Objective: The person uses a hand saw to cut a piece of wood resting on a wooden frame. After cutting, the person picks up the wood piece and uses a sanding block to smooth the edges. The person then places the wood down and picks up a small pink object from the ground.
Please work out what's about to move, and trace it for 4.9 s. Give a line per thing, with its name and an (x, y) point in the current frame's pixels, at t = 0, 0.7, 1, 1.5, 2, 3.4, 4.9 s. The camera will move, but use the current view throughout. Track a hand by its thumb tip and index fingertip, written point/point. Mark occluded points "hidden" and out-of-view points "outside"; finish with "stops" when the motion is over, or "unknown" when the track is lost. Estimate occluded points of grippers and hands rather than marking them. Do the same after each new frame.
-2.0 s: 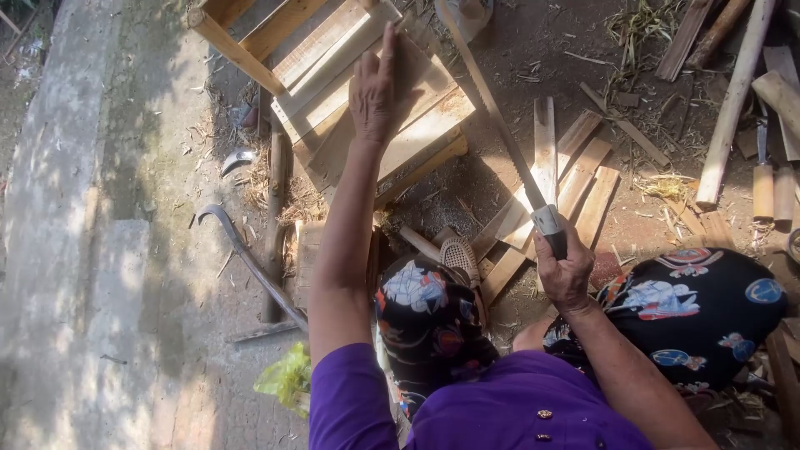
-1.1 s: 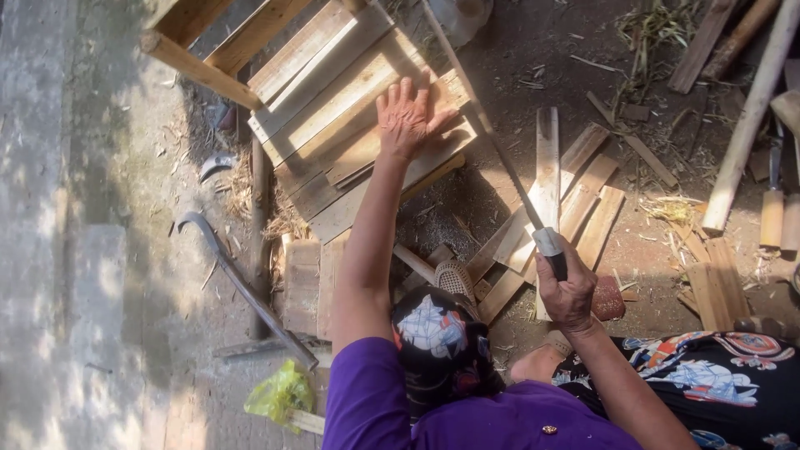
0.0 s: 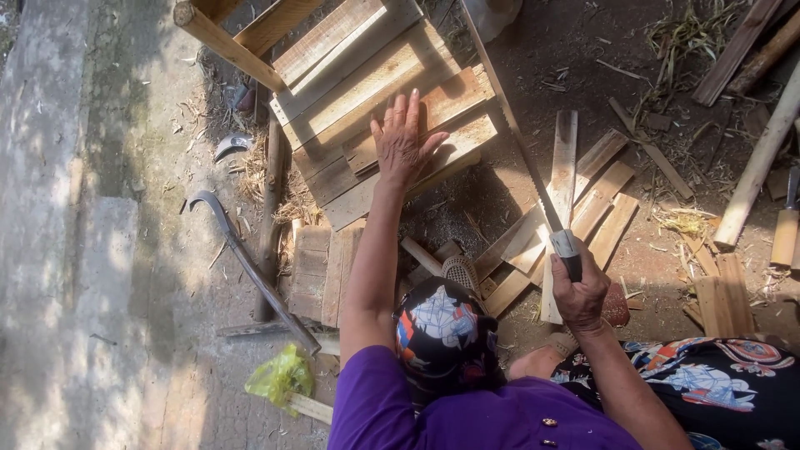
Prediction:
hand saw with black and white handle: (520, 144) (520, 155) (520, 152) (517, 156) (497, 106) (515, 123) (510, 130)
reddish-tan wooden plank: (419, 119) (423, 121) (427, 119) (424, 120) (423, 120) (357, 74) (357, 74)
left hand: (451, 134)/(416, 90) (450, 133)/(430, 93) (465, 129)/(437, 81) (471, 116)/(451, 85) (469, 116)/(451, 85) (470, 125)/(447, 76) (484, 118)/(466, 85)
right hand: (551, 256)/(567, 239) (550, 255)/(565, 238) (549, 256)/(562, 238) (547, 253)/(560, 237) (523, 189)/(532, 169) (538, 218)/(550, 199) (538, 232)/(551, 215)

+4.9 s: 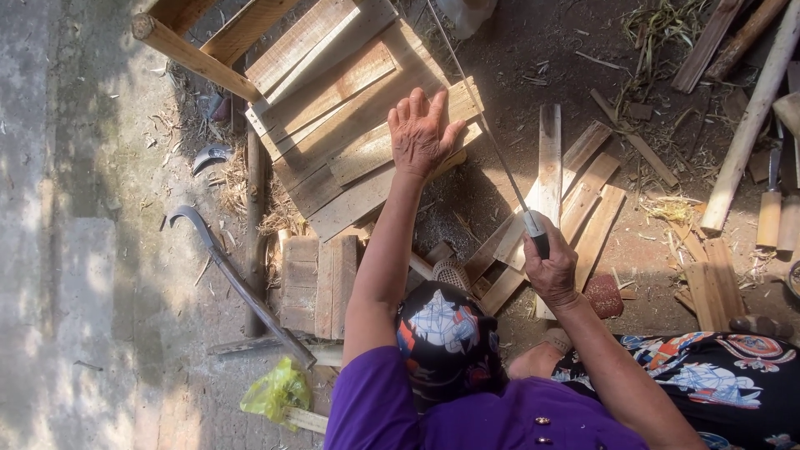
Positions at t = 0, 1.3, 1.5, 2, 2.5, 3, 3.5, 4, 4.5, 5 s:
hand saw with black and white handle: (490, 132) (486, 125) (490, 125) (490, 130) (491, 141) (491, 130) (480, 118) (480, 109) (484, 115) (492, 112)
right hand: (523, 235)/(535, 217) (525, 226)/(531, 204) (529, 229)/(536, 208) (528, 233)/(536, 211) (528, 245)/(534, 225) (526, 234)/(533, 212) (518, 214)/(526, 188) (514, 200)/(524, 176) (514, 203)/(523, 175) (513, 203)/(520, 184)

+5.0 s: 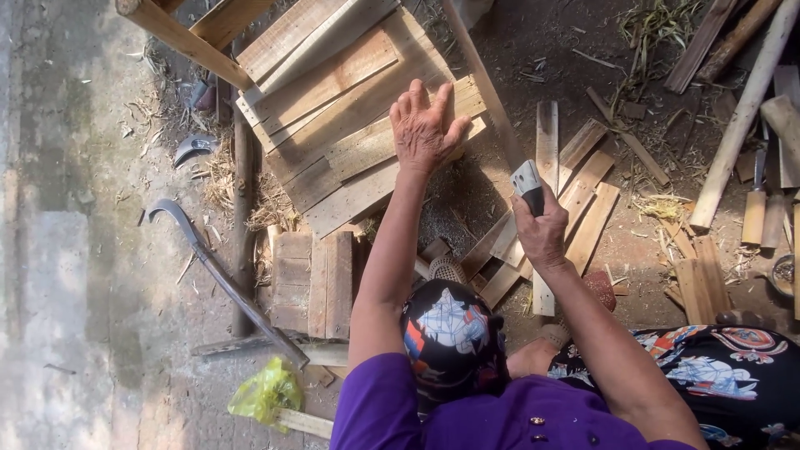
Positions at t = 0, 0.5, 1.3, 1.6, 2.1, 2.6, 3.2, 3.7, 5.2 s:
hand saw with black and white handle: (494, 106) (492, 128) (495, 131) (476, 95) (499, 137) (487, 126) (474, 97) (506, 160) (487, 105)
right hand: (516, 199)/(522, 180) (528, 236)/(540, 212) (533, 241)/(540, 219) (508, 185)/(516, 160) (536, 250)/(542, 228) (520, 230)/(527, 206) (504, 175)/(510, 149) (541, 271)/(549, 246) (516, 201)/(525, 175)

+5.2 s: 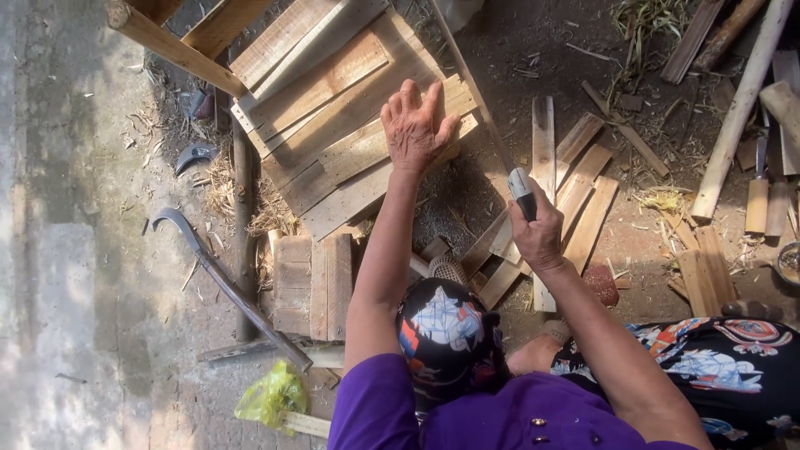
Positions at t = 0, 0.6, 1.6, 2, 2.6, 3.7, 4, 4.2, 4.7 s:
hand saw with black and white handle: (482, 106) (478, 111) (475, 122) (480, 129) (486, 140) (482, 144) (499, 142) (497, 152) (484, 122)
right hand: (514, 202)/(522, 175) (508, 203)/(513, 178) (516, 218)/(525, 195) (518, 227)/(523, 202) (524, 244)/(531, 221) (518, 246)/(524, 219) (532, 263)/(545, 240) (536, 267)/(548, 240) (515, 222)/(520, 199)

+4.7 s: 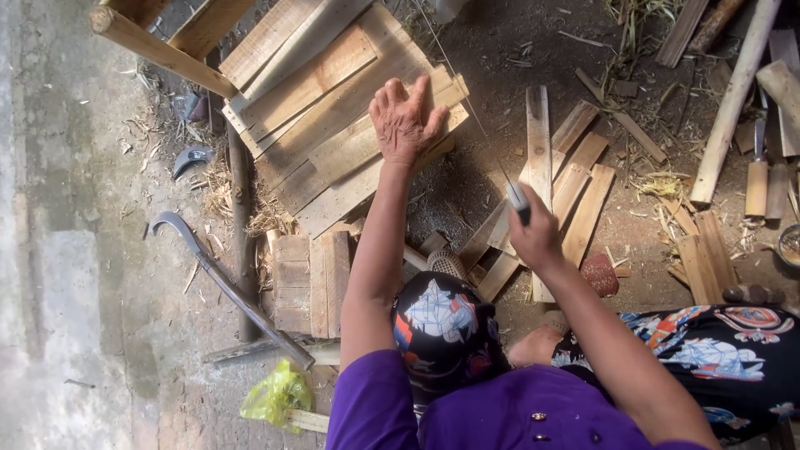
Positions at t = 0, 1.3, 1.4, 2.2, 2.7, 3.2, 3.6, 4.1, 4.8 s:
hand saw with black and white handle: (472, 110) (486, 149) (480, 129) (476, 95) (481, 138) (458, 92) (481, 139) (466, 99) (499, 102)
left hand: (445, 104)/(423, 77) (447, 101)/(427, 72) (446, 104)/(428, 76) (448, 110)/(426, 80) (450, 112)/(427, 79) (448, 111)/(425, 84) (443, 105)/(424, 80) (448, 111)/(428, 80) (443, 124)/(414, 93)
right hand: (510, 208)/(513, 185) (524, 254)/(527, 230) (520, 242)/(523, 214) (497, 194)/(499, 176) (522, 248)/(528, 221) (491, 179)/(494, 149) (526, 256)/(529, 231) (491, 183)/(498, 152) (525, 208)/(535, 188)

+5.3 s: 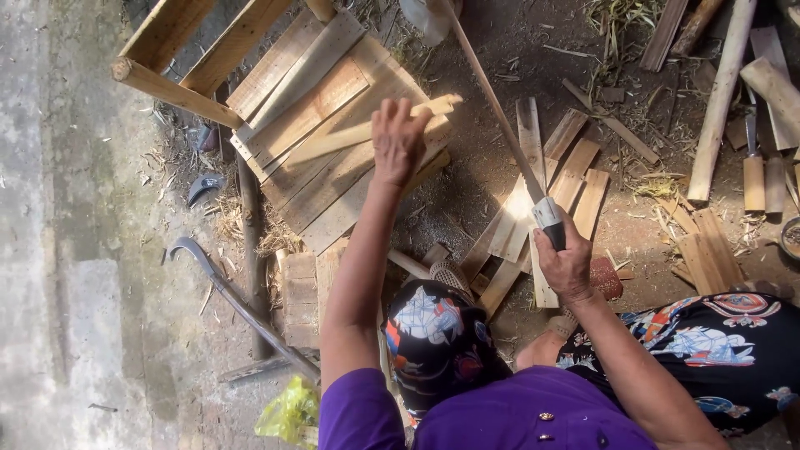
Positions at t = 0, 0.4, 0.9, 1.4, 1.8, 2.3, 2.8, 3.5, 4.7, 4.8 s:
hand saw with black and white handle: (502, 125) (480, 133) (468, 132) (462, 126) (450, 107) (454, 104) (496, 113) (465, 138) (457, 118) (454, 113)
pale yellowish wooden plank: (374, 131) (392, 139) (389, 146) (389, 145) (386, 145) (388, 145) (387, 149) stops
left hand: (414, 118)/(424, 118) (434, 121)/(430, 97) (435, 109)/(425, 108) (433, 116)/(430, 108) (431, 115)/(428, 108) (432, 113)/(429, 107) (444, 146)/(432, 109) (422, 113)/(426, 100) (435, 125)/(438, 117) (434, 123)/(436, 117)
right hand: (533, 229)/(548, 204) (521, 232)/(530, 208) (507, 227)/(515, 203) (500, 221)/(507, 197) (482, 184)/(487, 158) (481, 181)/(490, 156) (522, 205)/(530, 184) (506, 238)/(516, 215) (477, 178)/(483, 151) (476, 175)/(481, 152)

